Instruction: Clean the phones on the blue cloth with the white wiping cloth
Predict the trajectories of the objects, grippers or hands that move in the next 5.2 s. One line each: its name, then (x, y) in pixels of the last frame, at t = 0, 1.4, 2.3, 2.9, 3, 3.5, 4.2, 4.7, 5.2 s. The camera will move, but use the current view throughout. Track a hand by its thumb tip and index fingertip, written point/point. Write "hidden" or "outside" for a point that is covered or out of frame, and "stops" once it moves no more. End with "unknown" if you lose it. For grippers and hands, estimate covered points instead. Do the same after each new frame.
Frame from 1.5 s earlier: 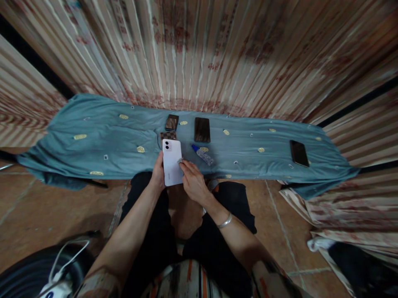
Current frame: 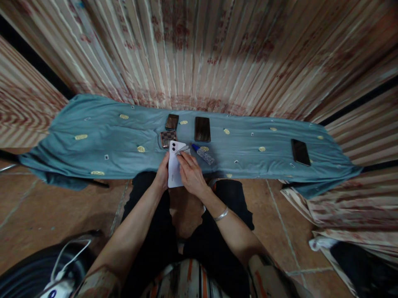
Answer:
white-gray wiping cloth: (184, 152) (178, 151) (177, 158) (176, 162) (176, 161) (174, 173) (175, 171) (177, 165) (179, 166)
right hand: (180, 167)/(174, 155) (173, 169)/(167, 157) (173, 175)/(163, 164) (175, 178)/(164, 169) (175, 178)/(164, 169) (175, 184)/(165, 181) (177, 183)/(166, 178) (176, 179)/(167, 170) (178, 178)/(170, 172)

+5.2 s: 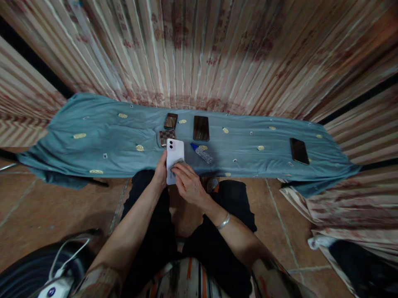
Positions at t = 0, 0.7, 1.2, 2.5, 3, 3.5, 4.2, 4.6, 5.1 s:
white-gray wiping cloth: (177, 165) (178, 167) (182, 152) (178, 179) (175, 184) (169, 187) (164, 187) (170, 178) (174, 171)
left hand: (166, 150)/(179, 151) (166, 149)/(179, 151) (168, 151)/(179, 150) (162, 151)/(178, 150) (160, 152)/(176, 151) (157, 154)/(174, 152) (161, 153)/(175, 155) (172, 155)/(177, 160) (179, 162)/(177, 161)
right hand: (176, 177)/(168, 170) (180, 174)/(168, 170) (180, 165)/(174, 153) (185, 180)/(175, 167) (181, 184)/(175, 174) (175, 185)/(167, 178) (170, 186)/(165, 175) (174, 176)/(174, 168) (177, 168)/(177, 163)

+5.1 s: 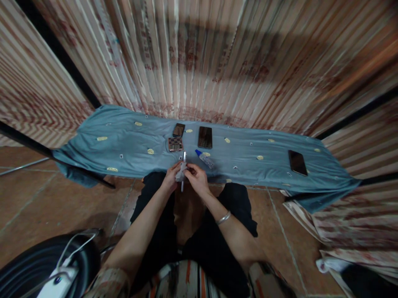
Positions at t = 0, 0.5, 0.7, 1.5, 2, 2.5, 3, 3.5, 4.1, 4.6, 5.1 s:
white-gray wiping cloth: (180, 173) (175, 182) (172, 184) (181, 170) (180, 170) (180, 171) (182, 167) stops
left hand: (185, 165)/(183, 164) (177, 159)/(183, 161) (175, 157)/(183, 158) (178, 160)/(187, 159) (177, 160)/(188, 159) (178, 160)/(188, 159) (179, 161)/(188, 159) (179, 160)/(188, 160) (179, 160)/(189, 160) (177, 159)/(188, 159) (175, 159)/(186, 158)
right hand: (182, 170)/(183, 165) (178, 182)/(179, 172) (177, 185)/(176, 173) (184, 173)/(180, 162) (183, 177)/(178, 164) (182, 178)/(178, 164) (183, 177)/(180, 163) (184, 176)/(181, 162) (184, 176)/(180, 162) stops

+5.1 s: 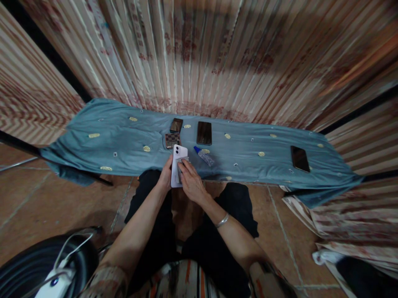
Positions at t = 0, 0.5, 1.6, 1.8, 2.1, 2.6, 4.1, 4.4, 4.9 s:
white-gray wiping cloth: (181, 165) (186, 163) (191, 156) (191, 156) (191, 158) (189, 158) (185, 162) (187, 161) (184, 163)
left hand: (172, 157)/(184, 156) (177, 158)/(186, 156) (182, 161)/(187, 159) unknown
right hand: (182, 175)/(177, 163) (187, 170)/(184, 157) (190, 163)/(187, 150) (192, 163)/(189, 152) (190, 165)/(188, 153) (187, 168)/(184, 156) (183, 175)/(180, 162) (185, 173)/(182, 160) (183, 174)/(179, 162)

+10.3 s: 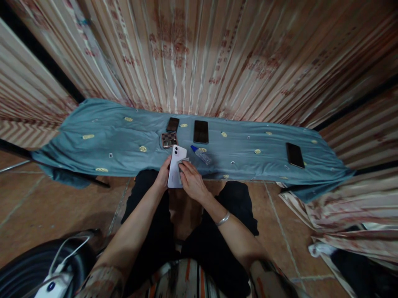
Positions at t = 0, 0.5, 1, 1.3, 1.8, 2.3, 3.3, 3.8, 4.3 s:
white-gray wiping cloth: (183, 163) (185, 162) (187, 161) (186, 161) (183, 164) (184, 161) (183, 165) (182, 172) (182, 173)
right hand: (180, 173)/(177, 164) (182, 171)/(179, 160) (183, 169)/(183, 156) (183, 170)/(181, 158) (180, 175)/(176, 165) (183, 170)/(178, 161) (182, 173)/(177, 165) (182, 174)/(176, 170) (182, 174)/(176, 170)

